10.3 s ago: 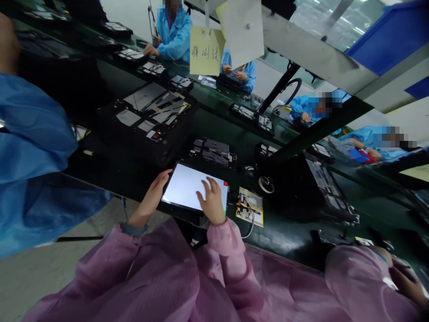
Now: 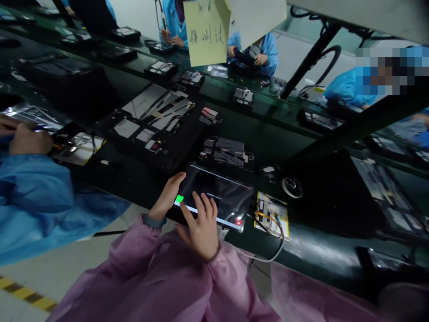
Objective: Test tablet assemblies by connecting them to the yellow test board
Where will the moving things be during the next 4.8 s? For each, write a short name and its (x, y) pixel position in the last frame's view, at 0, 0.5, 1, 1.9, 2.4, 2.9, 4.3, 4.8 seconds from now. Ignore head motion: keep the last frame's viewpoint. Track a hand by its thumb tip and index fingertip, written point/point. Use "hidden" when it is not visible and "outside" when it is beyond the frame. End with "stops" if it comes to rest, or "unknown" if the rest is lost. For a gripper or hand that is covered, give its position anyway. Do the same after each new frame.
right hand: (179, 224)/(183, 204) (223, 239)/(222, 226) (226, 240)/(227, 225) (287, 238)/(288, 239) (287, 236)/(287, 237) (289, 240)/(284, 236) (274, 212)/(272, 206) (283, 224)/(275, 213)

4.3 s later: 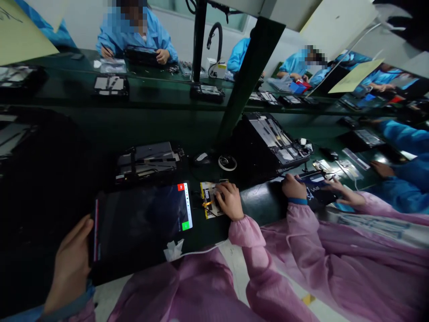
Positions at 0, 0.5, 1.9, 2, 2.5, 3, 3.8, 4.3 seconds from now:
right hand: (218, 192)/(215, 186) (227, 197)/(218, 192) (223, 218)/(218, 220) (228, 211)/(221, 212) (221, 192)/(217, 186) (225, 190)/(219, 185) (219, 221)/(216, 224) (217, 222)/(214, 225)

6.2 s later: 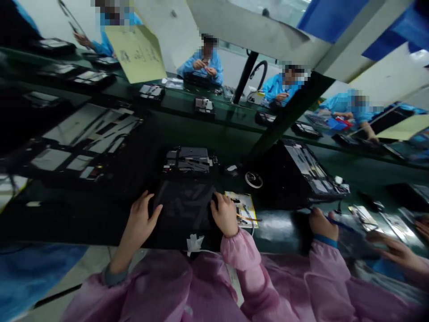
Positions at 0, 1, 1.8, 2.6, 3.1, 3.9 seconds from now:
black tablet assembly: (186, 207) (175, 200) (172, 211) (206, 127) (195, 132) (195, 132)
black tablet assembly: (190, 161) (190, 161) (190, 161) (190, 161) (188, 159) (174, 212)
left hand: (159, 205)/(155, 195) (137, 219)/(149, 204) (150, 210)/(143, 196) (180, 168)/(173, 159) (176, 166)/(172, 160) (193, 232)/(189, 210)
right hand: (214, 201)/(213, 195) (203, 213)/(212, 193) (191, 225)/(185, 199) (213, 141)/(215, 132) (210, 164)/(214, 159) (192, 214)/(188, 201)

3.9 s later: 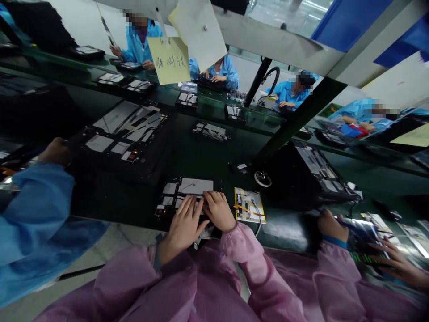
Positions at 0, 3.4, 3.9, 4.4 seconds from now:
black tablet assembly: (190, 200) (191, 202) (176, 205) (180, 204)
right hand: (205, 205)/(202, 192) (225, 204)/(224, 194) (218, 202)/(216, 194) (235, 199)/(230, 194)

